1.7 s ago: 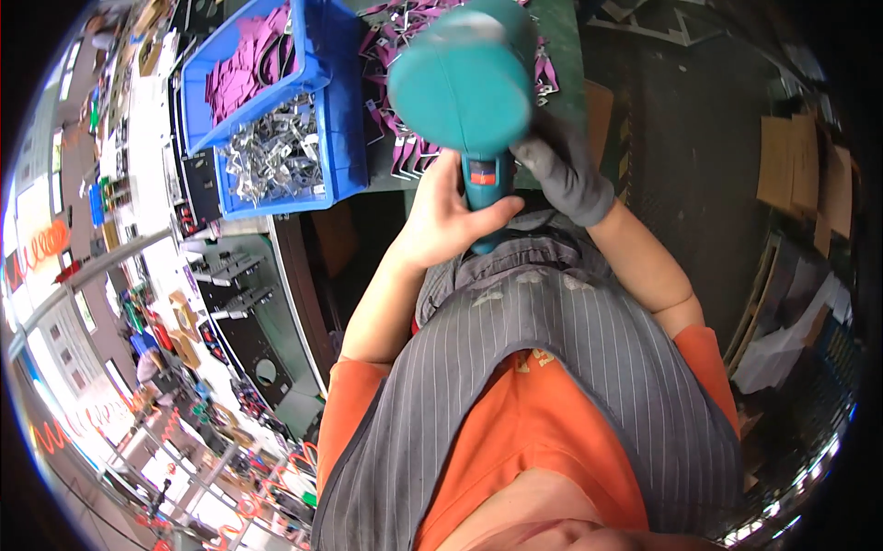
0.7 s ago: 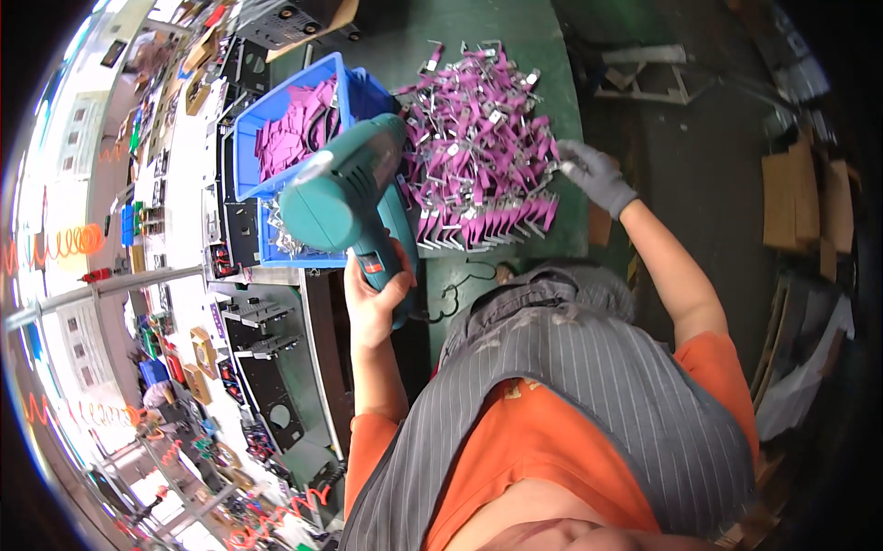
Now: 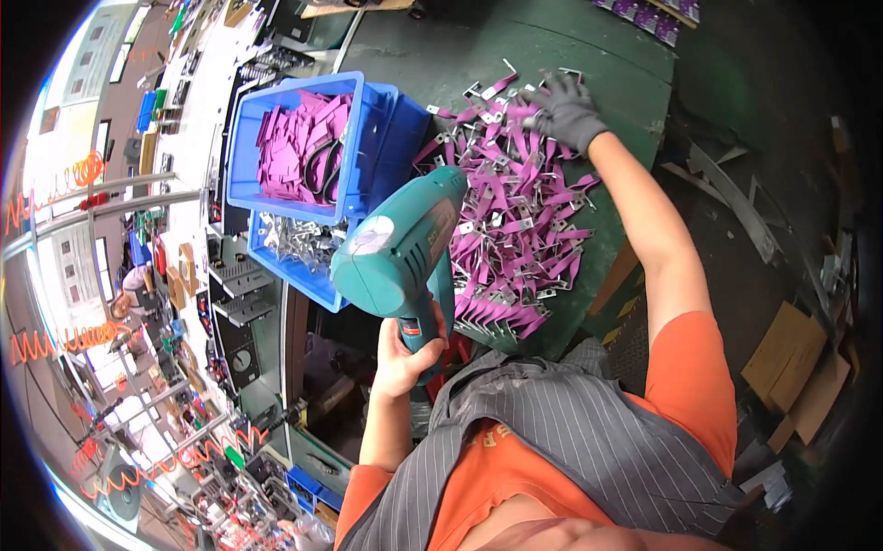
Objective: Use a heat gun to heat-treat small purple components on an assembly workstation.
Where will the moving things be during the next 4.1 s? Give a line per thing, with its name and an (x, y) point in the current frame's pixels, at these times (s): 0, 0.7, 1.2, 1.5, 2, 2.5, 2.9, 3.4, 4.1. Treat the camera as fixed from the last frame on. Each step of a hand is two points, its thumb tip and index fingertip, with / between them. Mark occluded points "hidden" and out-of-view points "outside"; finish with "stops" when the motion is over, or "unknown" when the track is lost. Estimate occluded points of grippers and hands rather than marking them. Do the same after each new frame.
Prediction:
teal heat gun: (403, 253) (430, 190) (514, 104) (532, 90) (503, 100) (523, 117) (544, 119) (437, 156) (432, 169)
bunch of purple-sleeved metal brackets: (517, 131) (565, 105) (565, 105) (565, 105) (565, 105) (565, 105) (565, 105) (545, 109) (553, 85)
left hand: (445, 344)/(432, 299) (470, 293)/(460, 251) (535, 202)/(529, 165) (551, 181)/(544, 149) (518, 195)/(513, 153) (538, 223)/(532, 176) (555, 219)/(551, 179) (468, 256)/(455, 209) (464, 264)/(458, 223)
right hand: (527, 126)/(524, 93) (600, 81)/(599, 69) (627, 105)/(626, 97) (628, 105)/(626, 99) (628, 106)/(626, 100) (626, 105)/(625, 99) (627, 105)/(625, 99) (562, 133)/(564, 88) (618, 68)/(626, 54)

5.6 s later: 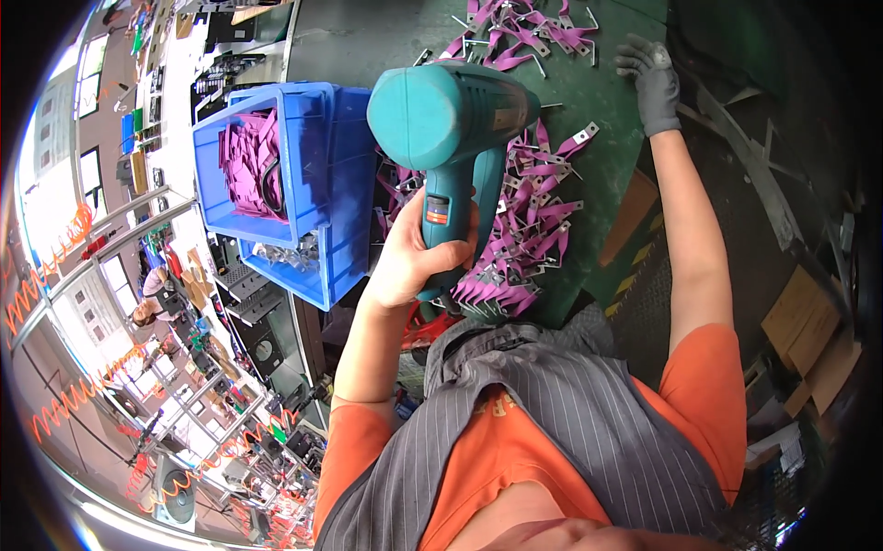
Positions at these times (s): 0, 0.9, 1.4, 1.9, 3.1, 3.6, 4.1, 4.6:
teal heat gun: (448, 135) (378, 210) (375, 222) (349, 235) (359, 194) (418, 188) (385, 209) (393, 200)
bunch of purple-sleeved metal brackets: (521, 30) (521, 30) (508, 63) (511, 60) (523, 48) (523, 48) (525, 73) (529, 38)
left hand: (471, 253)/(471, 198) (409, 321)/(407, 269) (411, 331)/(407, 274) (392, 338)/(389, 279) (400, 283)/(398, 227) (447, 299)/(446, 251) (418, 317)/(416, 262) (431, 307)/(431, 252)
right hand: (658, 45)/(630, 37) (586, 149)/(574, 129) (525, 125)/(516, 85) (526, 96)/(526, 55) (625, 146)/(613, 136) (640, 137)/(619, 130) (550, 137)/(539, 105) (640, 56)/(636, 49)

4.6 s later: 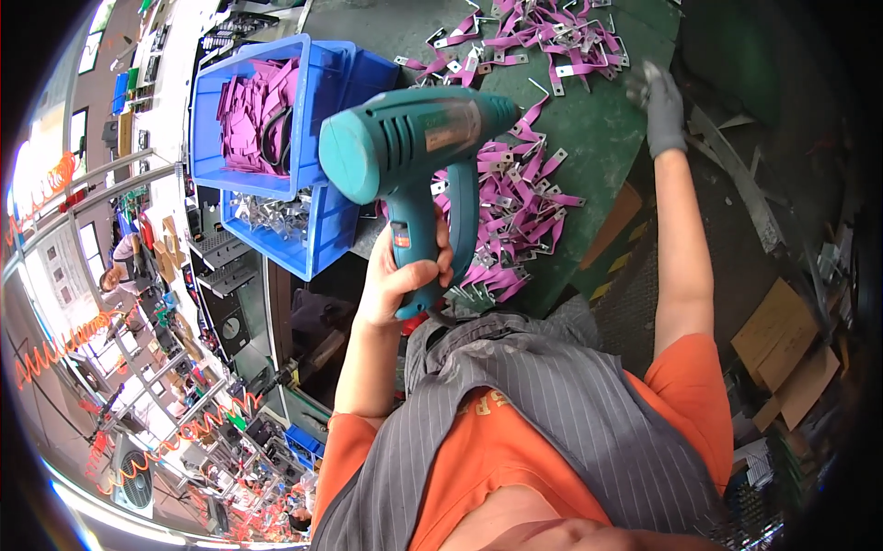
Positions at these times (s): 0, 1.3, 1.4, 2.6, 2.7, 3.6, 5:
teal heat gun: (410, 154) (380, 163) (375, 168) (376, 194) (371, 203) (355, 237) (359, 121)
bunch of purple-sleeved metal brackets: (552, 39) (552, 39) (552, 39) (541, 35) (525, 40) (520, 40) (545, 39)
left hand: (437, 269)/(439, 214) (411, 262)/(409, 210) (407, 269)/(405, 218) (410, 296)/(408, 243) (406, 301)/(404, 249) (396, 327)/(393, 274) (409, 204)/(397, 161)
right hand: (650, 67)/(645, 61) (596, 108)/(593, 92) (570, 111)/(568, 90) (585, 34)/(573, 2) (570, 34)/(554, 6) (459, 119)/(432, 102) (601, 130)/(590, 124)

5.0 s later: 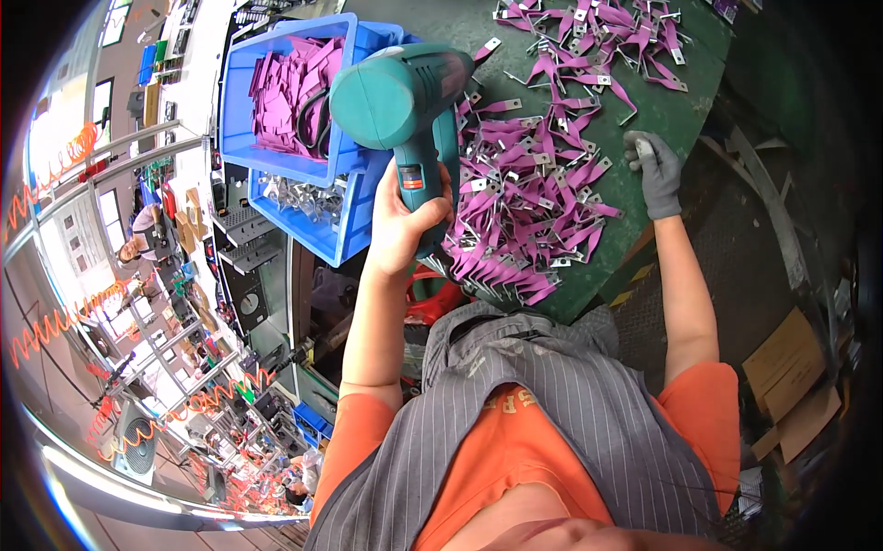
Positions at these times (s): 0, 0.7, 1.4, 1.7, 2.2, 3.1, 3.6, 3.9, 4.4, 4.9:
teal heat gun: (404, 110) (374, 169) (394, 181) (431, 145) (443, 119) (503, 130) (484, 170) (489, 171) (461, 164) (446, 187)
bunch of purple-sleeved metal brackets: (600, 41) (600, 41) (587, 70) (596, 66) (596, 66) (596, 66) (596, 66) (596, 66) (589, 72) (579, 57)
left hand: (452, 202)/(441, 155) (425, 274)/(414, 214) (434, 286)/(428, 226) (469, 253)/(463, 196) (481, 227)/(473, 174) (514, 254)/(524, 191) (484, 288)/(495, 227) (498, 285)/(503, 228) (478, 283)/(480, 226) (465, 300)/(467, 239)
right hand: (645, 141)/(634, 134) (522, 151)/(513, 115) (595, 61)/(587, 39) (648, 101)/(649, 81) (676, 112)/(673, 92) (710, 121)/(698, 100) (703, 126)/(691, 106) (699, 124)/(690, 104) (592, 136)/(601, 90) (611, 36)/outside

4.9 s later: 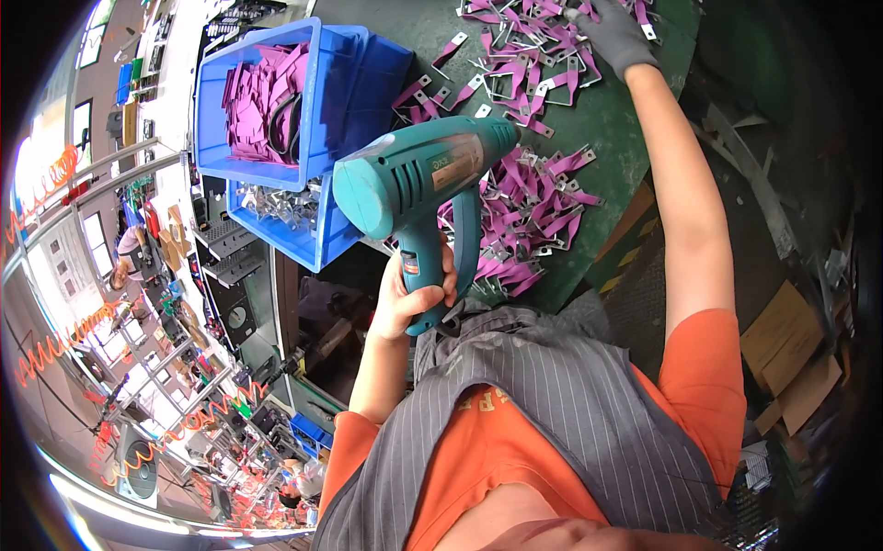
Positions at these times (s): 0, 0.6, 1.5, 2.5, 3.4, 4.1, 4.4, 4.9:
teal heat gun: (418, 182) (407, 178) (407, 178) (490, 123) (418, 178) (386, 191) (424, 165) (432, 158)
bunch of purple-sleeved metal brackets: (545, 44) (554, 37) (559, 53) (559, 53) (559, 53) (559, 72) (559, 79) (559, 79)
left hand: (444, 293)/(443, 233) (432, 292)/(433, 236) (433, 295)/(434, 234) (513, 236)/(510, 192) (446, 286)/(446, 232) (420, 300)/(419, 236) (453, 276)/(454, 220) (464, 266)/(458, 219)
right hand: (577, 22)/outside (541, 88)/(528, 61) (575, 155)/(582, 112) (669, 100)/(651, 84) (630, 71)/(640, 64) (583, 95)/(585, 69) (650, 117)/(645, 102) (668, 119)/(656, 107)

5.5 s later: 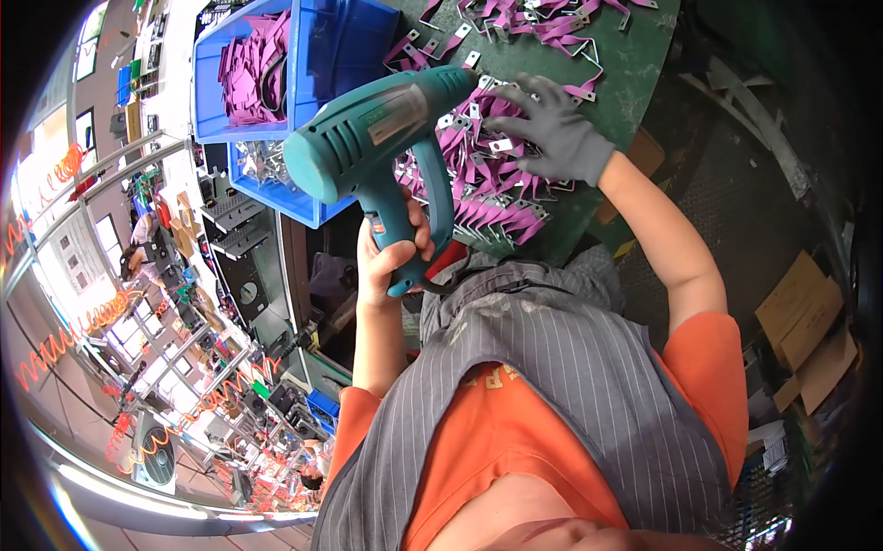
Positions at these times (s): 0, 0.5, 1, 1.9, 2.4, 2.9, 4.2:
teal heat gun: (373, 143) (369, 159) (432, 99) (396, 103) (388, 141) (427, 129) (417, 129)
bunch of purple-sleeved metal brackets: (538, 21) (527, 34) (544, 20) (544, 20) (523, 41) (538, 44) (538, 44)
left hand: (409, 246)/(406, 190) (406, 259)/(405, 206) (467, 209)/(466, 152) (447, 203)/(435, 157) (426, 245)/(425, 190) (457, 240)/(457, 183) (442, 248)/(446, 189)
right hand: (528, 151)/(500, 117) (567, 65)/(563, 40) (625, 74)/(616, 63) (656, 71)/(641, 57) (547, 101)/(539, 78) (616, 68)/(608, 43) (596, 153)/(595, 125)

